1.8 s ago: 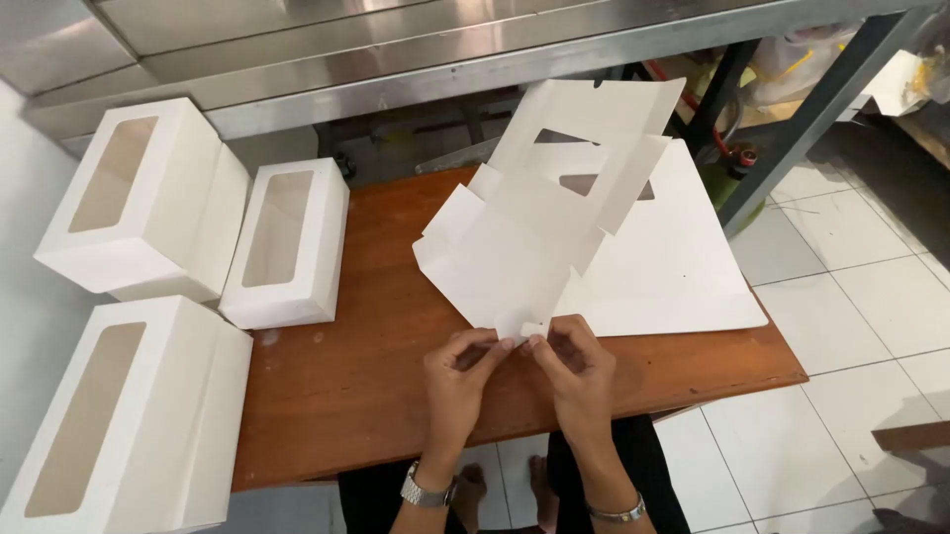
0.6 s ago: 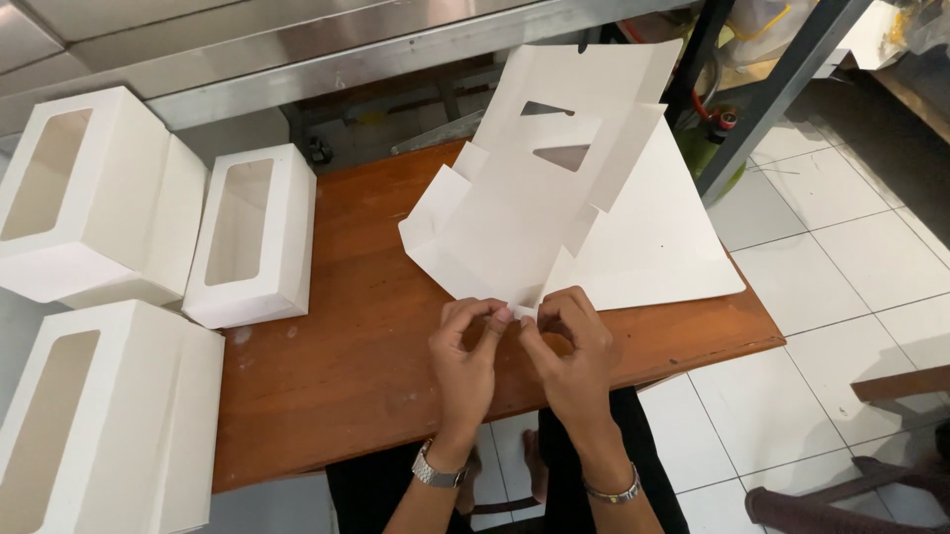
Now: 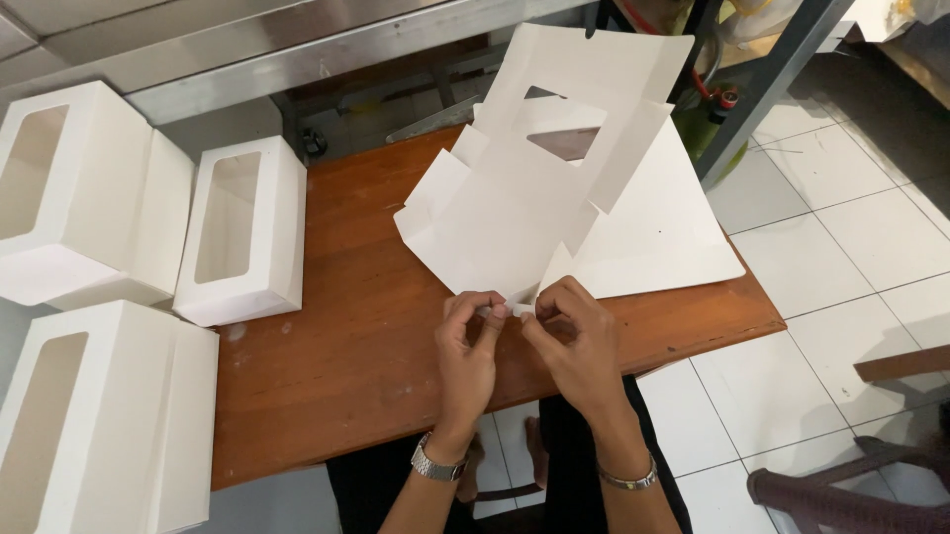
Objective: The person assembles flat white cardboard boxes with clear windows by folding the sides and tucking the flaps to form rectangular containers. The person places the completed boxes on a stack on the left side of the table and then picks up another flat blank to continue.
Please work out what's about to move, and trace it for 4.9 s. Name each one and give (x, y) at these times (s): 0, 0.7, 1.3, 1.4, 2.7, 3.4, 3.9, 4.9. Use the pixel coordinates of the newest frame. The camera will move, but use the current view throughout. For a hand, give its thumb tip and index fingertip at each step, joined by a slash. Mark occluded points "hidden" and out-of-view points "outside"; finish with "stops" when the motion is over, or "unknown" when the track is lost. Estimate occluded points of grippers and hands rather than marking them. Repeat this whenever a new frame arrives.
white cardboard window box blank: (537, 171) (513, 178) (506, 181) (513, 182) (473, 200) (461, 210) (530, 227) (525, 244)
left hand: (500, 301)/(509, 305) (521, 316)/(519, 307) (519, 311)/(520, 307) (519, 313)/(523, 302) (529, 316)/(530, 287) (545, 318)/(530, 276) (454, 313)/(471, 316) (403, 188)/(411, 175)
right hand: (526, 316)/(535, 323) (530, 296)/(525, 310) (527, 306)/(524, 310) (528, 304)/(525, 315) (538, 296)/(532, 295) (526, 303)/(518, 293) (604, 286)/(579, 302) (486, 415)/(479, 427)

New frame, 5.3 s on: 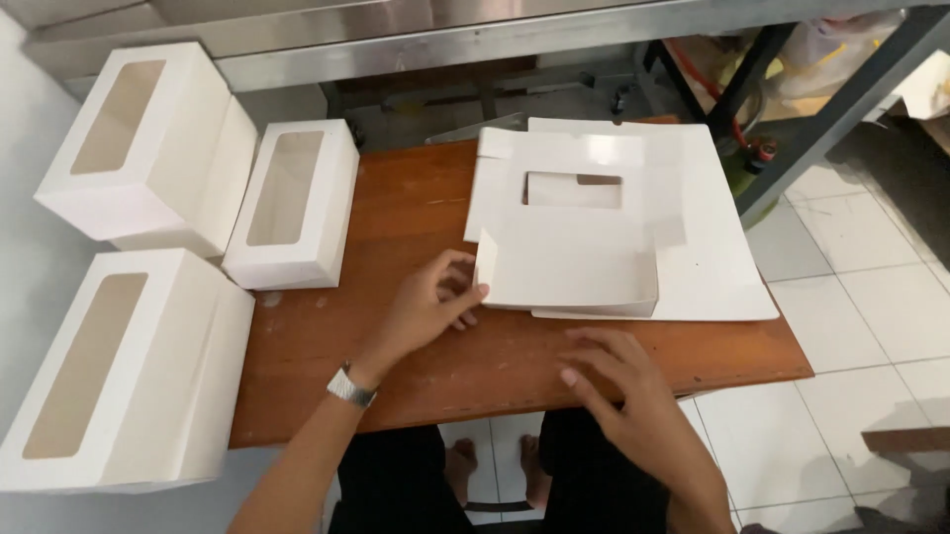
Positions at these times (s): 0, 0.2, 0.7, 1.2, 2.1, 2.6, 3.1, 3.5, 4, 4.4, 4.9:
white cardboard window box blank: (570, 225) (563, 225) (589, 256) (605, 239) (580, 269) (548, 256) (547, 257) (516, 254) (480, 258) (454, 261) (435, 263)
left hand: (487, 291)/(479, 267) (505, 295)/(512, 231) (647, 309)/(650, 314) (640, 279)/(630, 279) (625, 291)/(623, 284) (616, 296)/(612, 285) (596, 276)/(589, 281) (592, 248)/(590, 249) (579, 248)/(582, 247) (561, 247)/(566, 245) (551, 246)/(557, 241)
right hand: (568, 375)/(557, 360) (604, 348)/(598, 337) (617, 365)/(635, 351) (680, 308)/(676, 288) (680, 300)/(657, 282) (672, 299)/(654, 274) (628, 285)/(621, 262) (622, 256)/(622, 251) (607, 249)/(606, 250) (586, 252)/(584, 256) (569, 246)/(568, 254)

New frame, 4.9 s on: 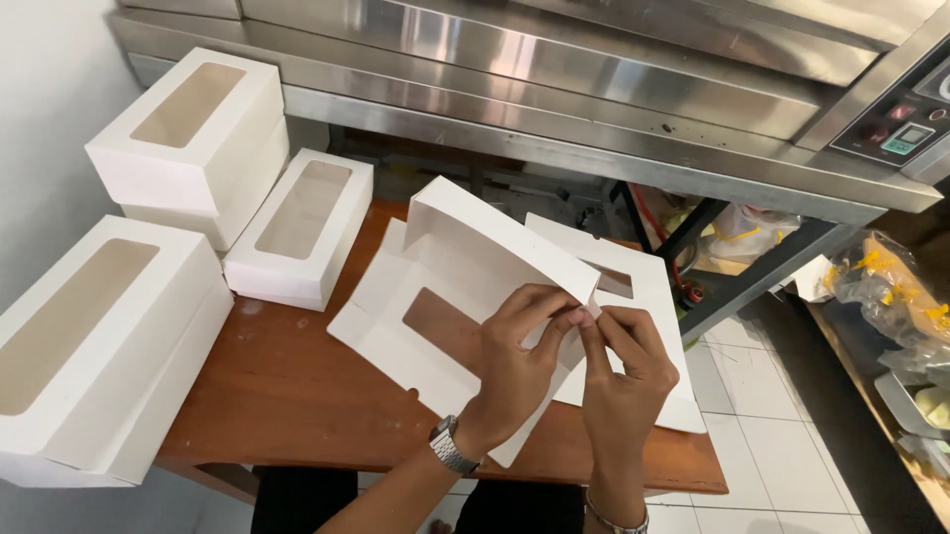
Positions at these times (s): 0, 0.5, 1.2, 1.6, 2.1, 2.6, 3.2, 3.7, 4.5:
white cardboard window box blank: (469, 301) (457, 301) (485, 326) (501, 323) (549, 281) (519, 328) (486, 284) (539, 312) (560, 323)
left hand: (577, 310)/(581, 307) (561, 297)/(564, 289) (569, 297)/(571, 290) (585, 301)/(588, 292) (593, 301)/(593, 287) (613, 301)/(613, 292) (557, 292)/(550, 277) (566, 281)/(570, 270) (473, 353)/(496, 356)
right hand: (584, 315)/(581, 321) (574, 308)/(575, 300) (580, 299)/(577, 296) (597, 301)/(590, 290) (599, 306)/(606, 292) (615, 305)/(614, 294) (543, 337)/(550, 293) (565, 357)/(623, 234) (514, 388)/(522, 382)

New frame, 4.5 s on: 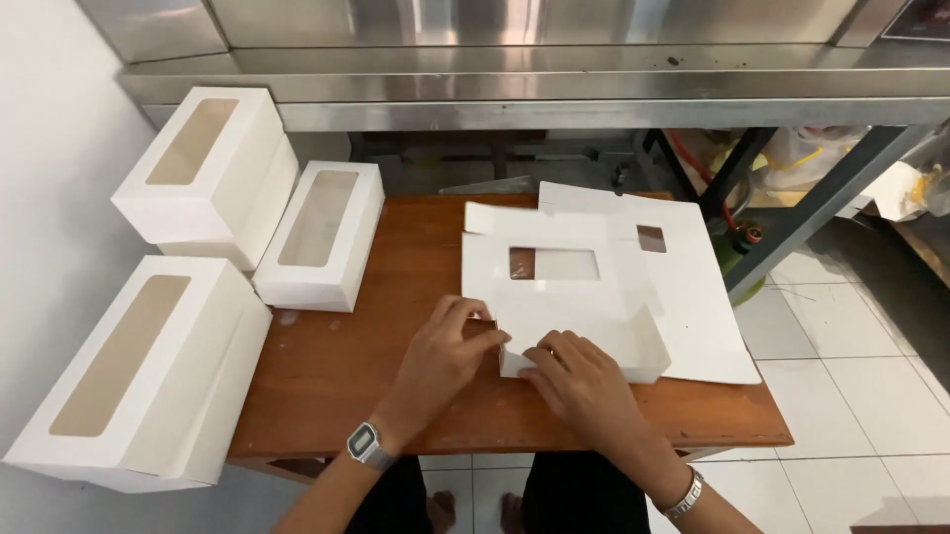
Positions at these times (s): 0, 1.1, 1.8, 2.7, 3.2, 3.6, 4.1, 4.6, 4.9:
white cardboard window box blank: (561, 294) (609, 330) (611, 331) (642, 262) (576, 328) (417, 280) (523, 358) (486, 352) (460, 310)
left hand: (478, 335)/(500, 335) (491, 338)/(496, 333) (491, 332)/(488, 325) (463, 278)/(475, 270) (551, 331)/(513, 363) (533, 298)/(544, 265) (581, 334)/(586, 306) (582, 313)/(594, 293) (577, 273)/(581, 257)
right hand: (524, 364)/(531, 358) (486, 346)/(488, 348) (491, 342)/(488, 343) (541, 279)/(540, 264) (671, 231)/(653, 250) (540, 374)/(549, 320) (588, 346)/(616, 299) (610, 294)/(602, 295) (601, 252)/(604, 252)

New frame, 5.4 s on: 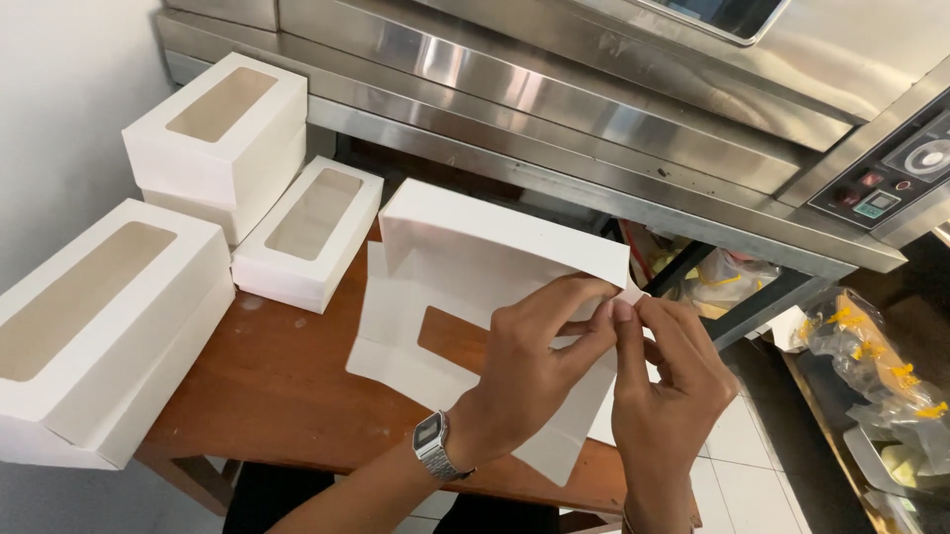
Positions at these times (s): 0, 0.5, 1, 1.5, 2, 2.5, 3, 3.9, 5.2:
white cardboard window box blank: (490, 311) (485, 299) (495, 300) (528, 267) (510, 290) (461, 342) (450, 343) (469, 342) (468, 348)
left hand: (613, 310)/(619, 300) (602, 296)/(609, 291) (608, 296)/(614, 287) (607, 275)/(599, 262) (539, 364)/(543, 380) (487, 444)/(484, 444) (427, 459)/(447, 423) (500, 384)/(506, 378) (462, 279)/(455, 272)
right hand: (623, 307)/(618, 309) (613, 298)/(611, 294) (615, 293)/(609, 294) (584, 340)/(593, 275) (647, 383)/(641, 352) (575, 387)/(565, 371) (530, 438)/(514, 414) (522, 378)/(549, 390) (522, 359)/(583, 346)

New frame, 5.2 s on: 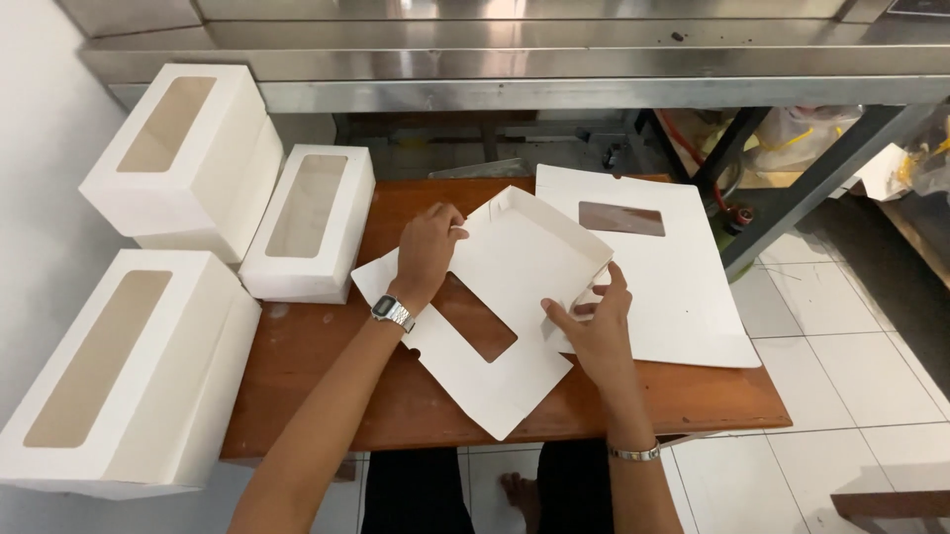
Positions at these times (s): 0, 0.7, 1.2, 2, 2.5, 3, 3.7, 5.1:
white cardboard window box blank: (490, 304) (485, 303) (478, 291) (498, 291) (488, 255) (481, 261) (471, 270) (470, 271)
left hand: (469, 232)/(460, 227) (554, 358)/(542, 330) (541, 304)/(533, 293) (554, 268)/(552, 268) (561, 238)/(570, 240) (561, 246)/(560, 240) (554, 266)/(550, 254) (551, 266)/(550, 256)
right hand: (544, 304)/(611, 272) (535, 321)/(610, 268) (560, 303)/(563, 285) (588, 260)/(586, 252) (593, 239)/(592, 234) (574, 252)/(577, 243) (570, 264)/(567, 258) (562, 266)/(555, 263)

